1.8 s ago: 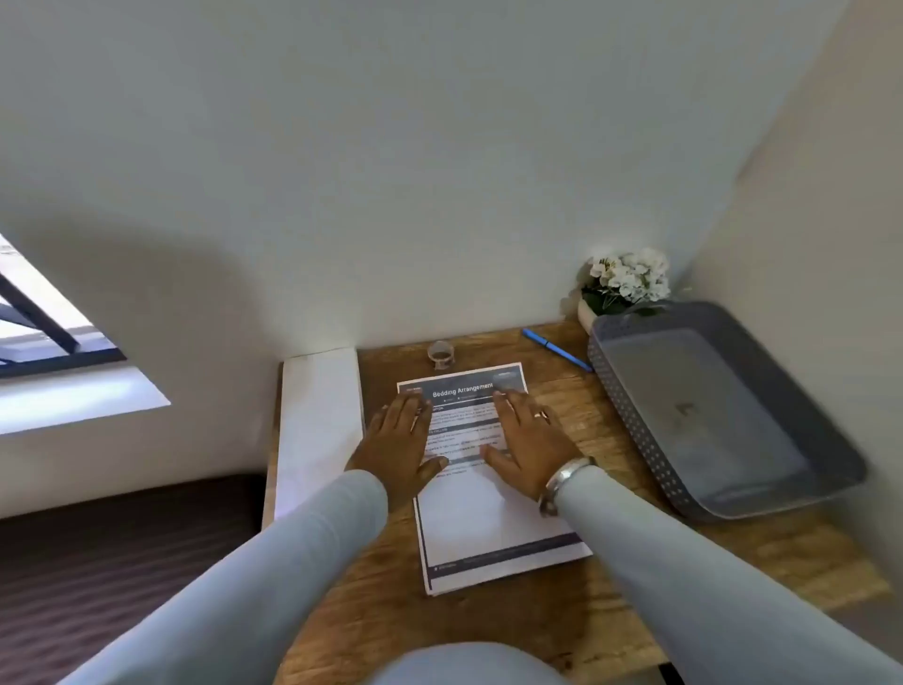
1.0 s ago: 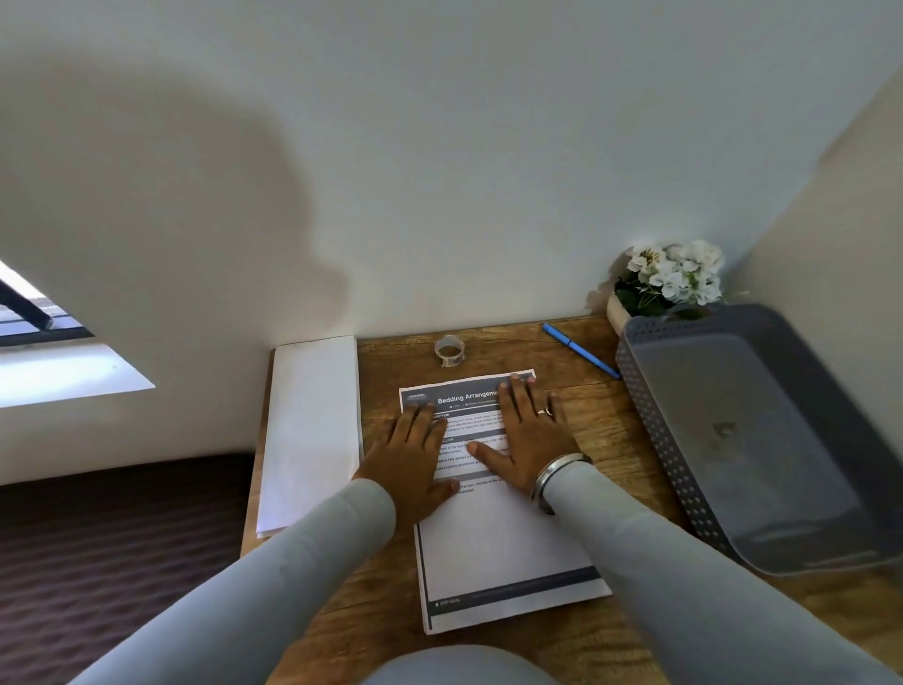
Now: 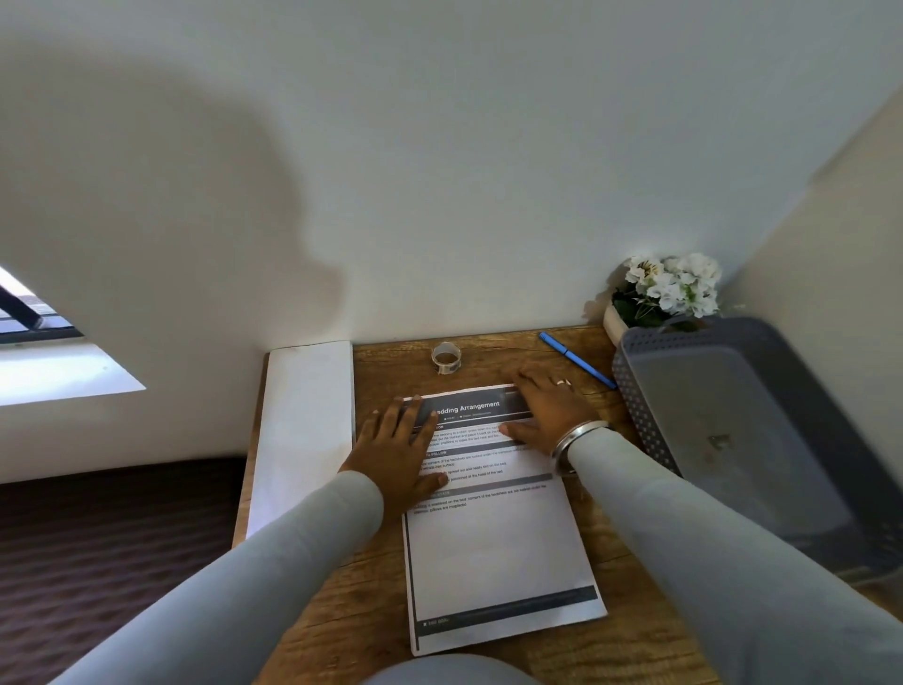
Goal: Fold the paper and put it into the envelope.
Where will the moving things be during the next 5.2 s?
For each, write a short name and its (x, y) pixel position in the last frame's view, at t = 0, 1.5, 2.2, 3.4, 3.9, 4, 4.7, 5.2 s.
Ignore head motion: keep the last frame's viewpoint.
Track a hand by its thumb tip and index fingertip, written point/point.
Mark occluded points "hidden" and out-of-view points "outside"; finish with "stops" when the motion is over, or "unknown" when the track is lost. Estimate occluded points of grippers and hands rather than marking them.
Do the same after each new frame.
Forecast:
printed paper sheet: (488, 514) (496, 527) (468, 532) (450, 547) (495, 530) (496, 532) (501, 534) (499, 500)
left hand: (447, 471)/(432, 409) (438, 474)/(442, 442) (422, 509)/(424, 458) (424, 476)/(407, 441) (428, 474)/(411, 434) (432, 473)/(416, 427) (436, 483)/(431, 428) (438, 440)/(435, 433)
right hand: (500, 423)/(513, 372) (514, 467)/(515, 435) (485, 474)/(482, 434) (451, 493)/(451, 449) (524, 460)/(529, 424) (523, 457)/(531, 421) (511, 473)/(507, 412) (523, 413)/(519, 409)

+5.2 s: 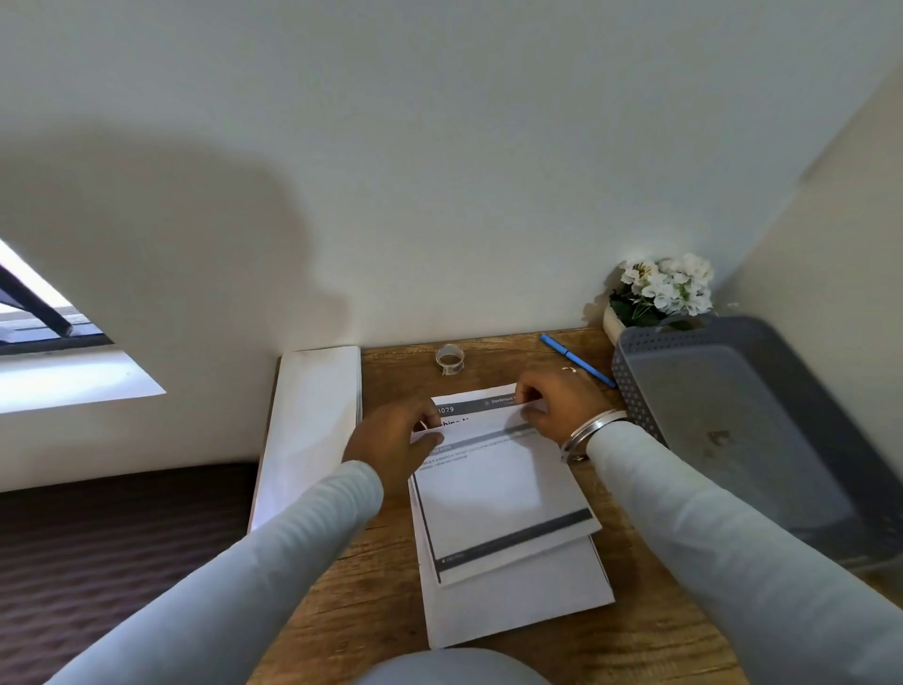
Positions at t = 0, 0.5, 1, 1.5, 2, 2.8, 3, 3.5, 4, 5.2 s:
printed paper sheet: (499, 489) (491, 485) (462, 498) (498, 484) (489, 484) (484, 484) (483, 486) (490, 488) (482, 462) (509, 454)
left hand: (441, 435)/(438, 428) (449, 485)/(447, 461) (445, 487)/(439, 445) (461, 471)/(459, 429) (446, 475)/(433, 435) (441, 482)/(423, 435) (448, 486)/(426, 432) (443, 466)/(425, 440) (452, 511)/(442, 489) (498, 465)/(489, 423)
right hand: (523, 409)/(519, 404) (527, 461)/(519, 443) (478, 497)/(469, 449) (547, 447)/(536, 409) (542, 448)/(535, 409) (528, 444)/(527, 407) (519, 448)/(528, 406) (517, 436)/(506, 405) (526, 467)/(516, 452) (537, 449)/(527, 406)

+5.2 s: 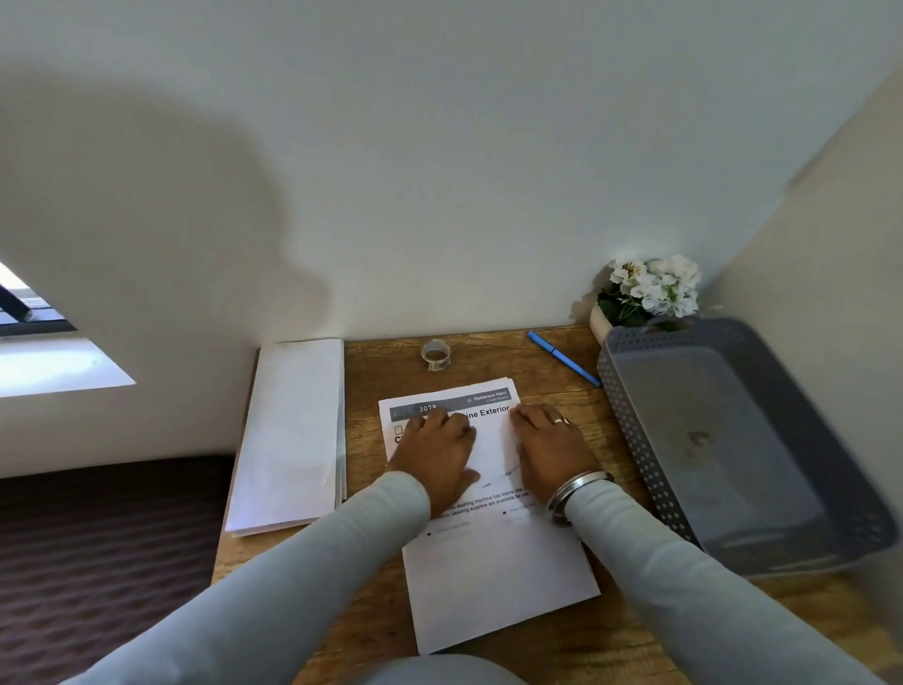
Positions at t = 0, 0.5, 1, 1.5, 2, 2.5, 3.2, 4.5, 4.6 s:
printed paper sheet: (494, 452) (457, 463) (456, 465) (458, 465) (455, 460) (451, 432) (440, 447) (453, 432) (446, 429)
left hand: (482, 464)/(474, 420) (412, 511)/(397, 467) (426, 498)/(406, 450) (439, 502)/(415, 449) (436, 440)/(441, 440) (408, 401)/(410, 395) (457, 407)/(457, 409) (427, 361)/(427, 362) (414, 358)/(414, 359)
right hand: (522, 447)/(513, 404) (494, 461)/(488, 421) (495, 449)/(500, 413) (480, 471)/(488, 411) (452, 434)/(447, 439) (490, 409)/(492, 422) (472, 376)/(480, 375) (454, 379)/(456, 395) (461, 388)/(462, 404)

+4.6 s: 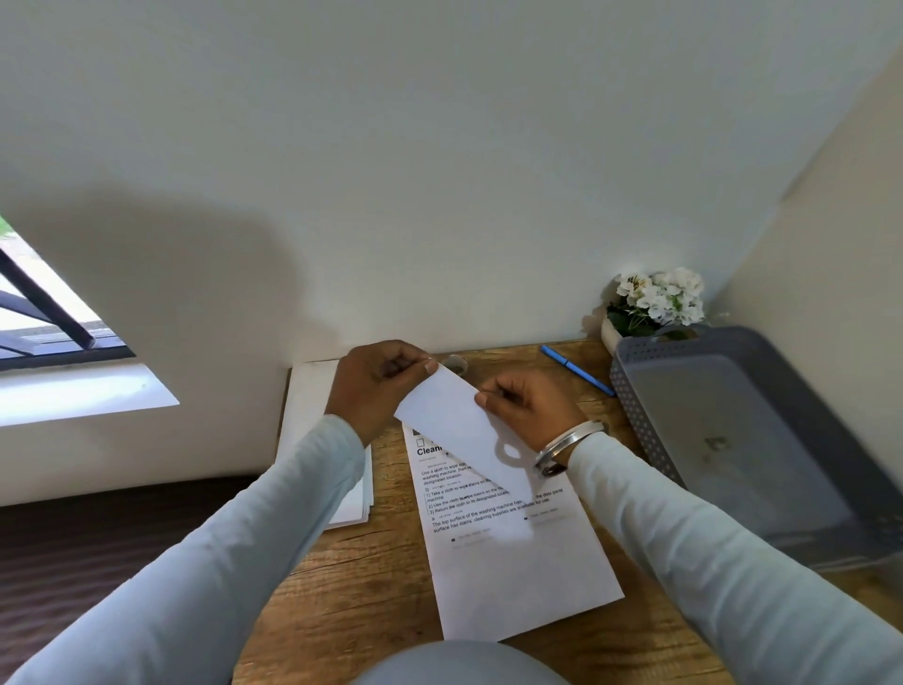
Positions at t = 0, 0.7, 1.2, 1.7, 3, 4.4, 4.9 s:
printed paper sheet: (466, 431) (458, 425) (458, 435) (437, 466) (414, 496) (448, 477) (483, 468)
white envelope: (310, 407) (310, 407) (310, 407) (310, 407) (310, 407) (311, 433) (330, 427)
left hand: (434, 366)/(434, 367) (421, 391)/(416, 378) (397, 418)/(389, 419) (359, 454)/(362, 452) (310, 528)/(325, 475) (331, 474)/(338, 475) (379, 474)/(383, 452)
right hand: (478, 394)/(479, 408) (478, 420)/(475, 417) (478, 416)/(472, 417) (451, 443)/(447, 441) (430, 477)/(428, 466) (461, 457)/(456, 453) (497, 451)/(492, 447)

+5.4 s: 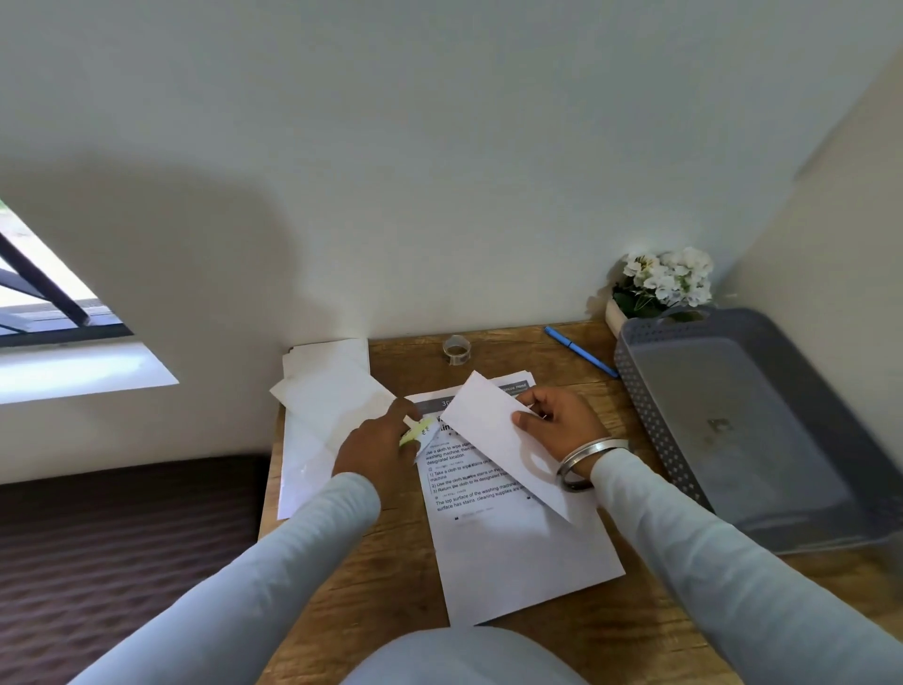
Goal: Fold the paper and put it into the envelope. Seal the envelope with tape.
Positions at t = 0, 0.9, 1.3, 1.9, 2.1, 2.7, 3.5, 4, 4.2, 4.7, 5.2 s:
printed paper sheet: (505, 438) (489, 468) (480, 481) (478, 481) (475, 475) (458, 448) (464, 458) hidden hidden hidden hidden
white envelope: (339, 403) (339, 405) (343, 406) (338, 408) (342, 407) (352, 405) (365, 414) (374, 420) (387, 414) (453, 354) (483, 305)
left hand: (419, 441)/(418, 416) (430, 433)/(434, 406) (438, 434)/(444, 409) (429, 435)/(431, 406) (436, 435)/(437, 406) (444, 428)/(443, 397) (475, 425)/(468, 391) (481, 405)/(467, 379) (462, 377)/(466, 367) (440, 290)/(440, 293) (436, 268)/(439, 258)
right hand: (514, 414)/(512, 408) (492, 435)/(486, 418) (475, 443)/(472, 428) (493, 473)/(489, 447) (490, 466)/(490, 441) (478, 451)/(481, 426) (468, 433)/(467, 427) (468, 420)/(464, 420) (489, 410)/(477, 402) (540, 267)/(508, 294) (527, 307)/(522, 297)

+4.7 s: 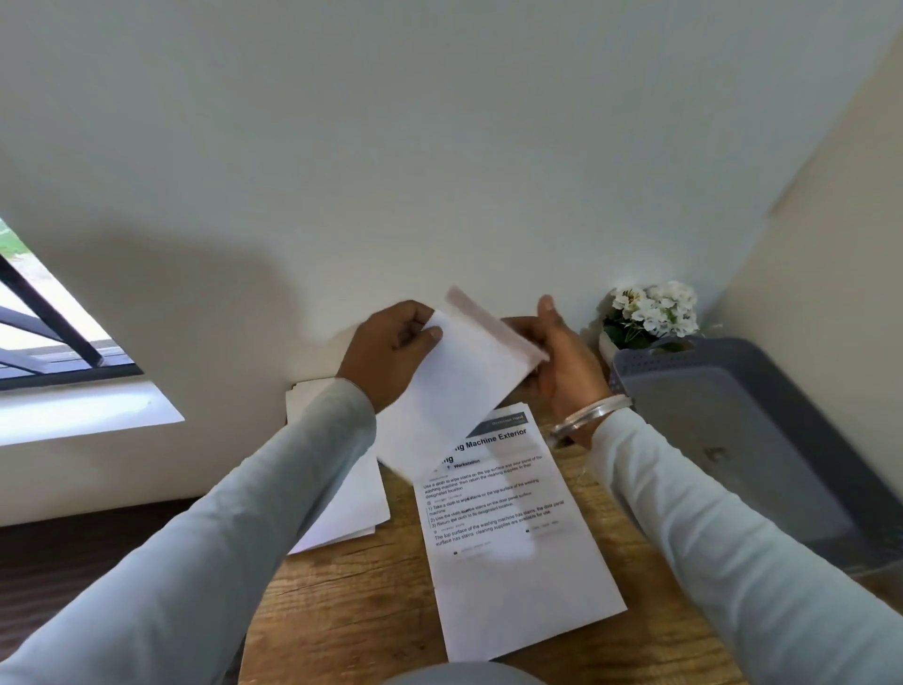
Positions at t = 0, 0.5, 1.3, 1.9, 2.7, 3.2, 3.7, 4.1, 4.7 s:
white envelope: (444, 388) (471, 341) (467, 390) (461, 392) (518, 499) (526, 540) (511, 555) (527, 543) (524, 554)
left hand: (434, 327)/(434, 331) (429, 308)/(433, 298) (442, 360)/(454, 344) (427, 337)/(423, 311) (429, 442)/(431, 439) (436, 479)/(439, 476) (432, 521)/(434, 488) (443, 513)/(450, 470) (422, 558)/(429, 510)
right hand: (527, 305)/(497, 330) (516, 342)/(511, 333) (505, 359)/(503, 360) (502, 340)/(504, 317) (510, 440)/(502, 414) (514, 473)/(504, 443) (476, 507)/(452, 474) (499, 470)/(472, 434) (486, 486)/(458, 459)

